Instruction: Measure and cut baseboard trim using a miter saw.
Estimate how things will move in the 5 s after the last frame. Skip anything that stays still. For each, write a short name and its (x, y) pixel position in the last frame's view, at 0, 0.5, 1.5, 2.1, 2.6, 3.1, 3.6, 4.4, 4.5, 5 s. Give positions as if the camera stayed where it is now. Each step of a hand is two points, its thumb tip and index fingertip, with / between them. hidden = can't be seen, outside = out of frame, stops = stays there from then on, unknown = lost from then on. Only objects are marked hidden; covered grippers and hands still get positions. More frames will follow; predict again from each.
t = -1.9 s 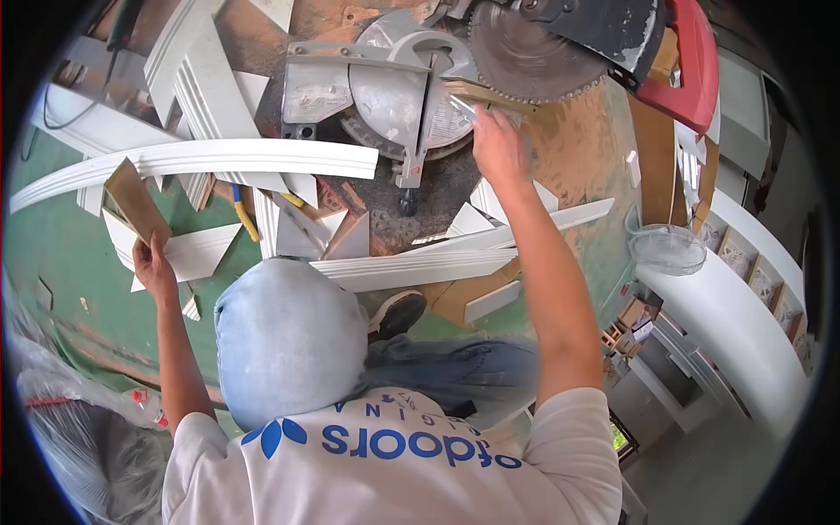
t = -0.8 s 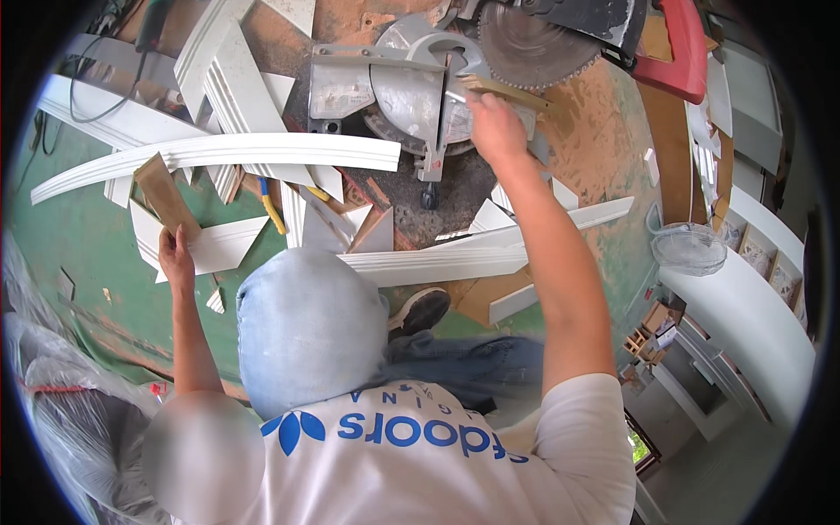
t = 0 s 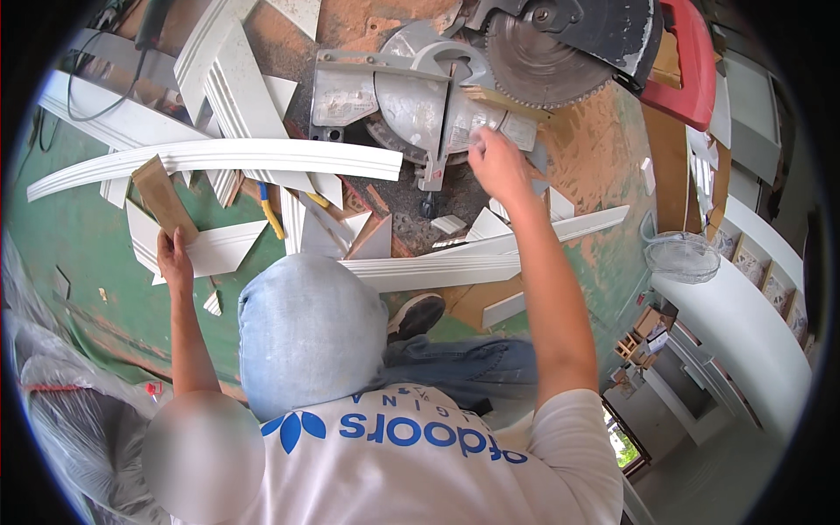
long white baseboard trim with grey back: (213, 154) (213, 154) (230, 115) (249, 89) (242, 77) (240, 77) (245, 75) (253, 75) (252, 74) (244, 74)
brown wooden block: (164, 199) (163, 200) (164, 181) stops
miter saw with red handle: (558, 55) (558, 55) (558, 55) (558, 55) (544, 64) (574, 109) (572, 123) (564, 105) (564, 104) (571, 125)
left hand: (178, 227)/(178, 227) (174, 225)/(169, 220) (319, 129)/(324, 89) (349, 80)/(393, 62) (361, 81)/(409, 63) (366, 82)/(415, 62) (364, 81)/(418, 61) (370, 83)/(416, 62) (372, 81)/(417, 60) (388, 77)/(417, 61)
right hand: (473, 149)/(474, 133) (452, 225)/(448, 219) (473, 219)/(474, 199) (515, 190)/(514, 182) (702, 4)/(684, 3) (665, 103)/(680, 83) (665, 112)/(685, 82) (682, 77)/(680, 46) (681, 78)/(680, 47) (663, 118)/(682, 90)

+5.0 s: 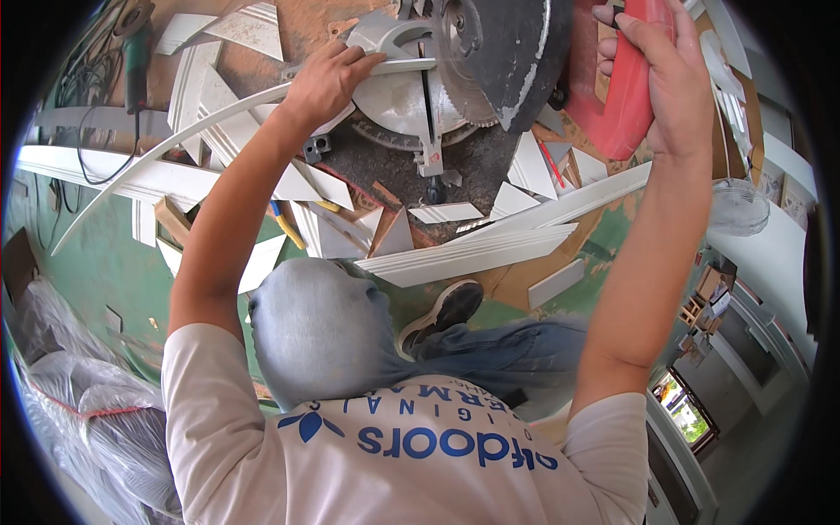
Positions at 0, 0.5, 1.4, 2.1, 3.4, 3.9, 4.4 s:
long white baseboard trim with grey back: (226, 112) (219, 116) (215, 118) (210, 121) (235, 135) (272, 262) outside
miter saw with red handle: (496, 59) (492, 60) (485, 70) (472, 81) outside outside (593, 21)
left hand: (357, 75)/(381, 51) (359, 72)/(378, 54) (361, 72)/(377, 53) (360, 69)/(378, 53) (198, 160)/(206, 135) (207, 276)/(213, 257) outside
right hand: (625, 19)/outside (615, 21)/outside (601, 66)/(629, 33) (572, 128)/(609, 93) outside (680, 1)/(658, 10) outside

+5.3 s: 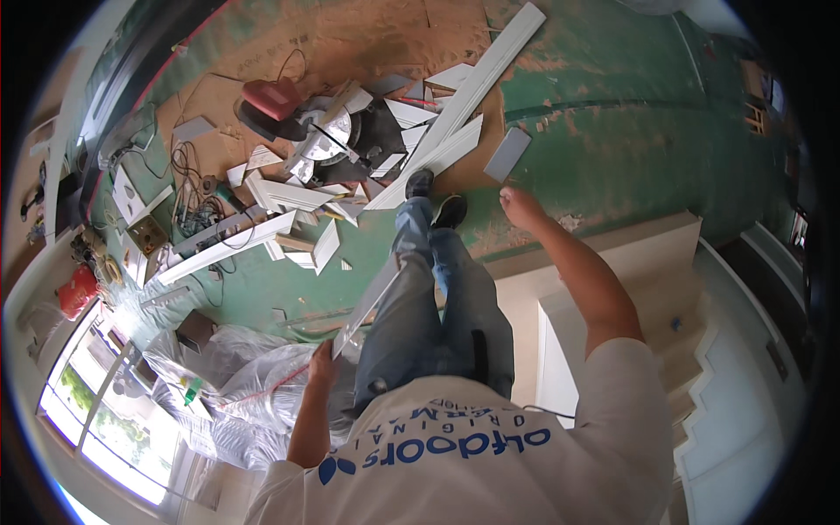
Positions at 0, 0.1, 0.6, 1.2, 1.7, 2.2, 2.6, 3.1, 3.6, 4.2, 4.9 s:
long white baseboard trim with grey back: (354, 322) (363, 319) (373, 355) (360, 309) (369, 214) (602, 194) (741, 206) hidden hidden (751, 363) (720, 313)
red pencil: (416, 101) (416, 101) (416, 101) (493, 160) (581, 331) (688, 307) (751, 277) (777, 299) (794, 289) (762, 295) (725, 300)
left hand: (337, 352)/(334, 343) (347, 347)/(347, 337) (368, 347)/(362, 343) (353, 327)/(348, 315) (358, 254)/(344, 246) (584, 206)/(566, 186) (727, 213)/(721, 200) (799, 285)/(801, 284) unknown
right hand: (501, 199)/(504, 197) (495, 164)/(498, 164) (427, 106)/(427, 105) (488, 162)/(489, 162) (570, 320)/(573, 312) (674, 293)/(682, 281) (737, 273)/(747, 261) (773, 284)/(776, 283) (793, 270)/(794, 281) (736, 217)/(730, 214) (728, 301)/(719, 302)

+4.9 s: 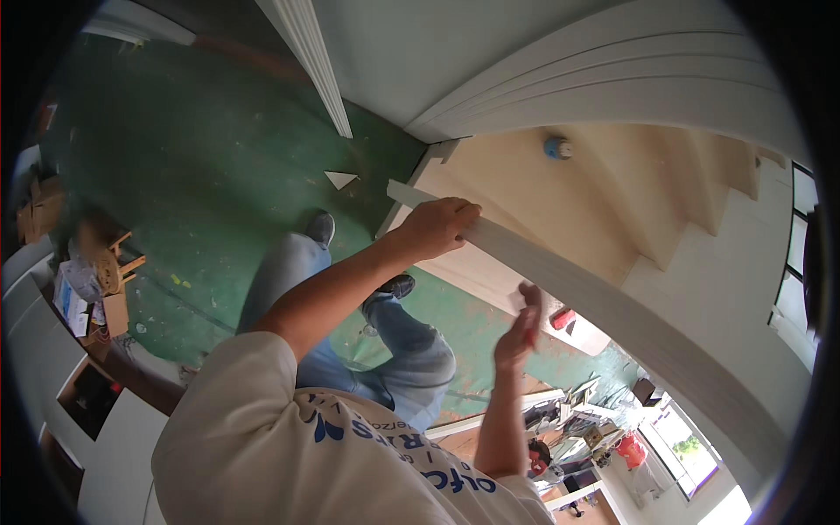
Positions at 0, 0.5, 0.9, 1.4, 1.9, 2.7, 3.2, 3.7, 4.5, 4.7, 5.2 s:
long white baseboard trim with grey back: (551, 272) (470, 209) (487, 192) (490, 164) (499, 163) (515, 162) (521, 151) (519, 147) (467, 151) (462, 146) (451, 137)
red pencil: (532, 328) (507, 302) (549, 286) (545, 214) (542, 202) (535, 185) (534, 165) (533, 159) (512, 202) (515, 213) hidden
short white trim piece: hidden hidden hidden (436, 165) (422, 155) hidden hidden hidden hidden hidden hidden
left hand: (464, 241)/(476, 212) (454, 201)/(462, 185) (474, 203)/(479, 177) (434, 170)/(434, 171) (422, 168)/(420, 169) (445, 155)/(445, 152) (448, 156)/(446, 151) (441, 155)/(445, 151) (458, 148)/(463, 145) (454, 146)/(456, 143) (451, 137)/(451, 134)
right hand: (525, 308)/(531, 286) (512, 287)/(544, 254) (549, 230)/(587, 216) (527, 162)/(571, 155) (525, 153)/(566, 148) (520, 145)/(547, 143) (525, 141)/(523, 166) (510, 137)/(526, 159) (495, 184)/(506, 190) (501, 207)/(514, 208) (487, 200)/(497, 192)

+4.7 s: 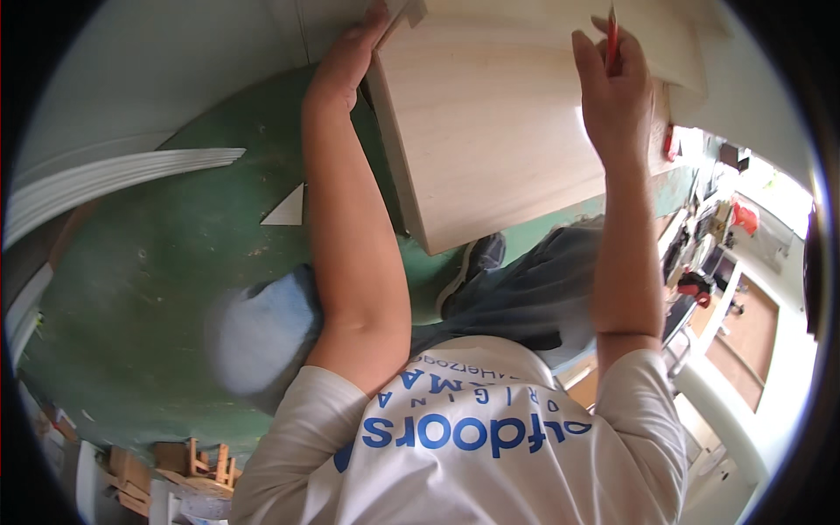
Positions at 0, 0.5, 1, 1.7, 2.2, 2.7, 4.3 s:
long white baseboard trim with grey back: (394, 8) (362, 7) (354, 1) (359, 5) (372, 9) outside outside
red pencil: (612, 39) hidden hidden hidden (545, 19) (534, 11) (541, 25)
left hand: (383, 12)/(378, 17) (362, 0)/(357, 10) (347, 11)/(349, 24) (349, 29)/(357, 38) (354, 29)/(359, 41) (351, 26)/(367, 34) (370, 41)/(385, 52)
right hand: (582, 40)/(592, 31) (558, 41)/(551, 15) (559, 39)/(553, 19) (541, 23)/(540, 5) (539, 26)/(537, 5) (532, 22)/outside (542, 40)/(544, 14)

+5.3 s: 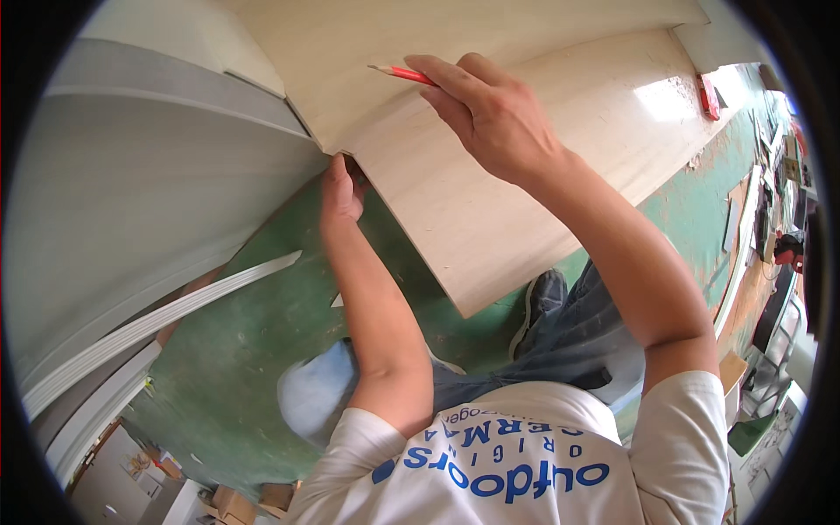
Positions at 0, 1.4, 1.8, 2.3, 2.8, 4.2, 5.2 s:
long white baseboard trim with grey back: (177, 81) (185, 76) (199, 68) (204, 71) (196, 75) (194, 78) (185, 87)
red pencil: (407, 75) (334, 87) (330, 84) (311, 89) stops
right hand: (437, 97)/(414, 66) (375, 69)/(375, 75) (347, 79)/(342, 73) (333, 82)/(339, 85) (336, 87)/(342, 88) (329, 83)/(327, 81) (335, 88)/(338, 89)

